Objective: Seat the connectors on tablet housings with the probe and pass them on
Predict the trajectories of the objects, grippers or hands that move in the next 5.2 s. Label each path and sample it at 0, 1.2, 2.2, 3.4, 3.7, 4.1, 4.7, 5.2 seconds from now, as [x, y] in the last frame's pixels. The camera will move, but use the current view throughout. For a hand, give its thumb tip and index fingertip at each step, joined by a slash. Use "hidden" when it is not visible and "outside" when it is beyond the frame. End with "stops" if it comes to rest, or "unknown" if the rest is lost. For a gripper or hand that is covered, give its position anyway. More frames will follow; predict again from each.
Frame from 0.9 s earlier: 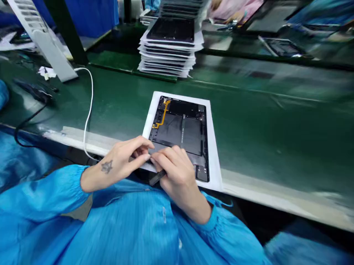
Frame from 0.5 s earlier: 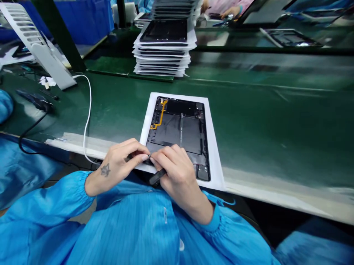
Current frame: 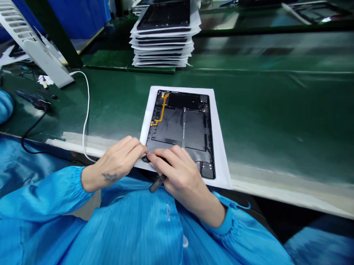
black probe tool: [158, 183] [165, 160] hidden hidden [222, 213] [178, 205] [185, 162] [171, 161]
left hand: [142, 154]/[144, 155] [139, 159]/[145, 155] [148, 159]/[158, 144] [133, 155]/[141, 137] [132, 156]/[145, 151] [135, 158]/[148, 153] [147, 160]/[157, 154] [142, 161]/[152, 156]
right hand: [159, 161]/[148, 156] [168, 161]/[159, 138] [153, 161]/[153, 161] [175, 158]/[163, 142] [187, 194]/[162, 170] [160, 174]/[154, 167] [162, 154]/[155, 158] [154, 154]/[150, 162]

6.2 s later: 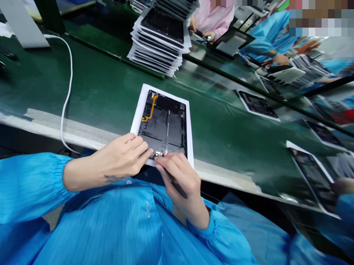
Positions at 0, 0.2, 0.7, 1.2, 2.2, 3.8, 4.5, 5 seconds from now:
black probe tool: [174, 182] [189, 174] [185, 183] [175, 196] [191, 192] [174, 168] [173, 159] [143, 160]
black tablet housing on white sheet: [164, 126] [164, 126] [164, 126] [164, 126] [165, 128] [175, 8] [166, 14] [166, 14]
left hand: [145, 154]/[149, 150] [134, 152]/[143, 149] [119, 145]/[138, 140] [117, 145]/[142, 140] [116, 151]/[138, 149] outside [158, 97]/[160, 87] unknown
right hand: [159, 164]/[152, 164] [169, 160]/[162, 159] [162, 163]/[157, 156] [163, 179]/[155, 165] [177, 173]/[174, 165] [176, 149]/[171, 146] [169, 148]/[165, 145] [142, 151]/[139, 157]

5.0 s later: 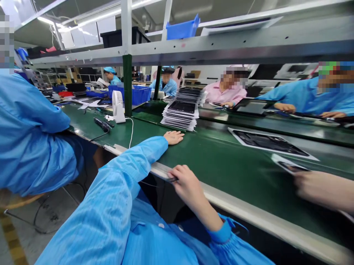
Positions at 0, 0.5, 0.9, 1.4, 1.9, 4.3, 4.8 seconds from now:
black probe tool: [173, 180] [179, 193] [330, 239] [312, 228] [287, 221] [209, 182] [195, 188]
black tablet housing on white sheet: [292, 168] [292, 168] [319, 200] [311, 198] [317, 198] [188, 157] [188, 162]
right hand: [172, 172]/[170, 178] [180, 185]/[179, 188] [337, 237]/[317, 226] [291, 219]/[294, 209] [272, 212]/[274, 204] [191, 175]/[184, 168] [180, 178]/[176, 171]

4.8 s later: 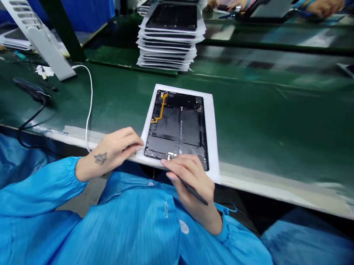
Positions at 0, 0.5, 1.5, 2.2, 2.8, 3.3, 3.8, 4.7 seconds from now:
black probe tool: [191, 190] [198, 184] [157, 165] [156, 174] [155, 172] hidden hidden hidden
left hand: [138, 146]/[142, 147] [150, 146]/[146, 151] [151, 146]/[152, 146] [143, 147]/[145, 149] [135, 151]/[144, 145] [138, 154]/[145, 148] [146, 153]/[154, 134] [147, 153]/[153, 133]
right hand: [167, 170]/[161, 164] [178, 171]/[168, 161] [159, 150]/[153, 155] [162, 156]/[148, 150] [155, 156]/[147, 149] [163, 151]/[159, 131] [163, 151]/[149, 145] [152, 153]/[151, 152]

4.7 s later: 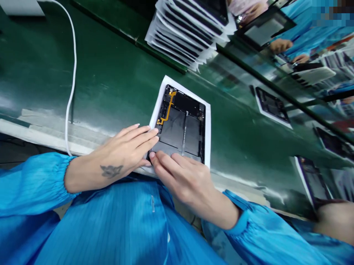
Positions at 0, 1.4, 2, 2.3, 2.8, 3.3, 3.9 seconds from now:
black probe tool: hidden [181, 213] [208, 186] [191, 174] [194, 178] [211, 191] [187, 192]
left hand: [150, 161]/[159, 138] [135, 161]/[155, 156] [150, 164]/[160, 155] [152, 165]/[157, 157] [144, 163]/[153, 154] [159, 164]/[161, 157] [143, 163]/[141, 162]
right hand: [158, 164]/[153, 160] [160, 178]/[159, 172] [178, 168]/[172, 167] [169, 162]/[162, 165] [169, 164]/[163, 167] [185, 171]/[178, 171] [185, 178]/[173, 173]

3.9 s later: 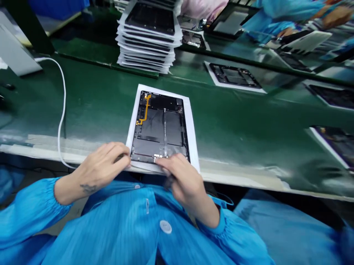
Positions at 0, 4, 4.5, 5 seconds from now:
black tablet housing on white sheet: [160, 130] [170, 5] stops
left hand: [127, 161]/[127, 162] [174, 126]/[193, 118] [172, 123]/[188, 118] [176, 123]/[189, 118]

